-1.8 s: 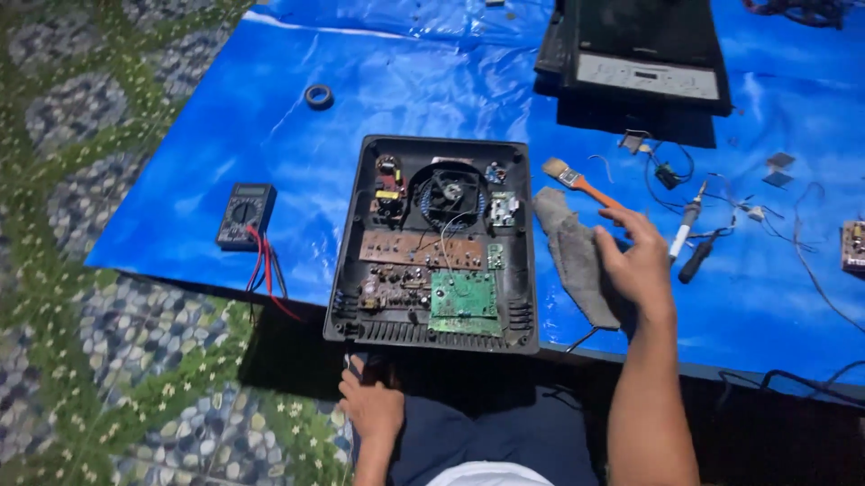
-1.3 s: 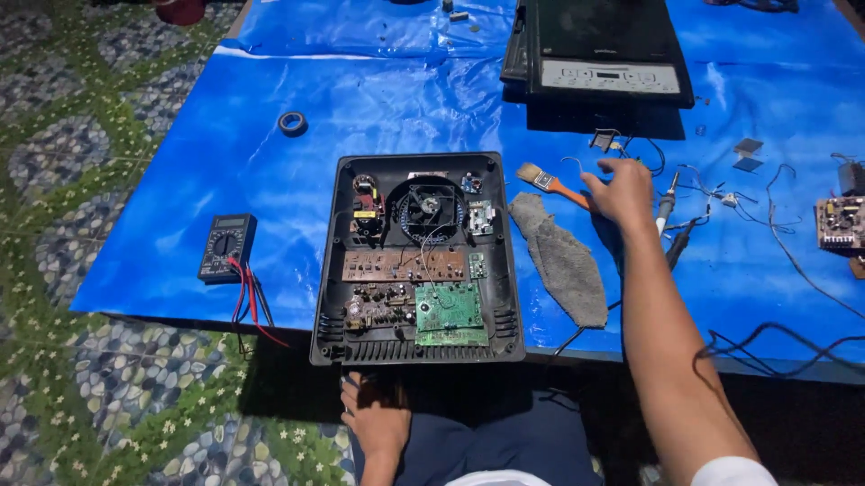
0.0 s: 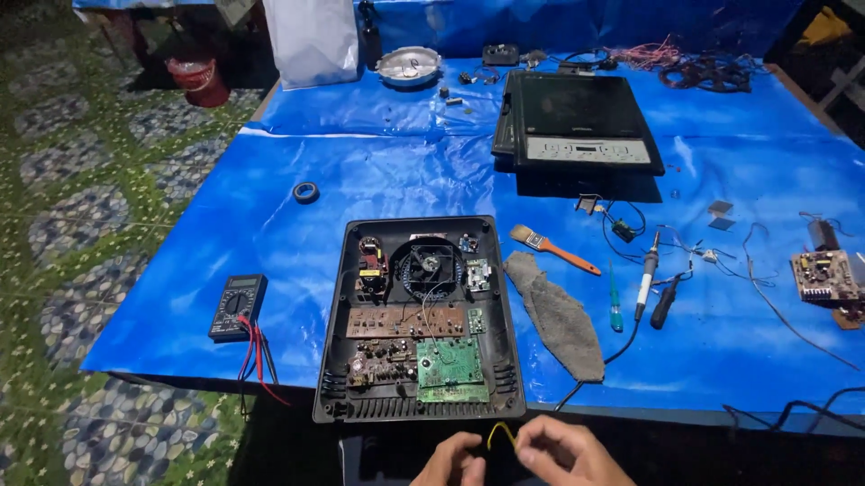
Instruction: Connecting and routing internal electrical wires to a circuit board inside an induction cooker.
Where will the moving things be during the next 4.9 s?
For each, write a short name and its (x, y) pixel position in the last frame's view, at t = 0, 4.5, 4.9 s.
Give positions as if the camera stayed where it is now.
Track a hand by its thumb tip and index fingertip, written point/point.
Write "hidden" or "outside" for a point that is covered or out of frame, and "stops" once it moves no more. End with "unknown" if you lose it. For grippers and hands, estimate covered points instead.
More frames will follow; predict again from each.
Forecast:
short yellow wire: (500, 425) (525, 449) (579, 378)
left hand: (474, 461)/(472, 438) (507, 468)/outside (455, 452)/(466, 457)
right hand: (522, 457)/(518, 456) (555, 430)/(556, 437) (601, 350)/(597, 346)

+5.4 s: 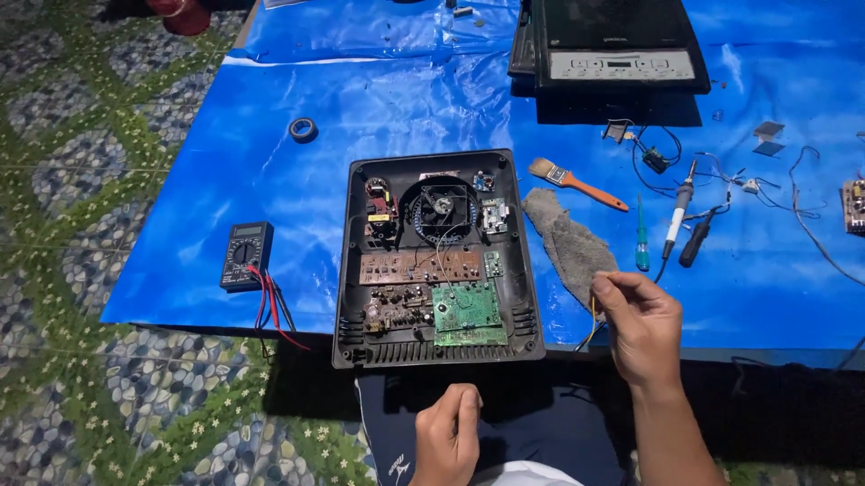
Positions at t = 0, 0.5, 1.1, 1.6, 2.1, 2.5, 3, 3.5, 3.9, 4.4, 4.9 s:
short yellow wire: (593, 321) (514, 368) (503, 376) (483, 377) hidden hidden hidden hidden hidden hidden hidden
left hand: (470, 395)/(481, 404) (506, 389)/(508, 371) (496, 391)/(498, 385) (479, 394)/(484, 390) (323, 347)/(322, 342) (319, 303)/(316, 297) (317, 300)/(334, 311) (316, 303)/(335, 316) stops
right hand: (600, 288)/(600, 276) (516, 346)/(518, 336) (512, 367)/(513, 369) (497, 380)/(492, 374) (446, 248)/(437, 234) (378, 171)/(371, 165) (379, 174)/(367, 169) (388, 183)/(372, 179) (396, 185)/(378, 177) (377, 174)/(373, 169) (408, 234)/(401, 227)

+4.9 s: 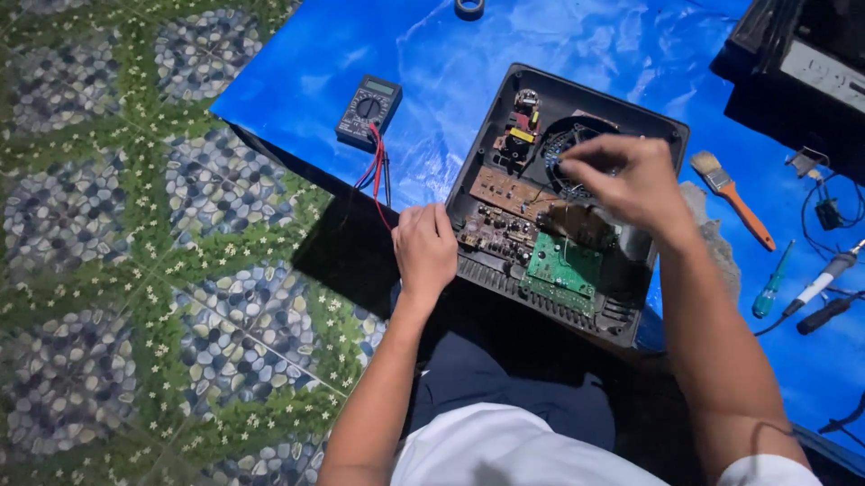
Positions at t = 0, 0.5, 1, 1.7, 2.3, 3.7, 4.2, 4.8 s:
left hand: (439, 203)/(446, 225) (441, 211)/(444, 207) (441, 212)/(443, 208) (441, 213)/(443, 211) (441, 212)/(445, 211) (457, 221)/(457, 208) (465, 244)/(471, 237) (490, 243)/(487, 229)
right hand: (568, 169)/(564, 160) (558, 262)/(553, 257) (565, 264)/(566, 260) (568, 264)/(566, 257) (568, 267)/(564, 259) (574, 241)/(572, 235) (536, 261)/(538, 259) (562, 251)/(561, 242)

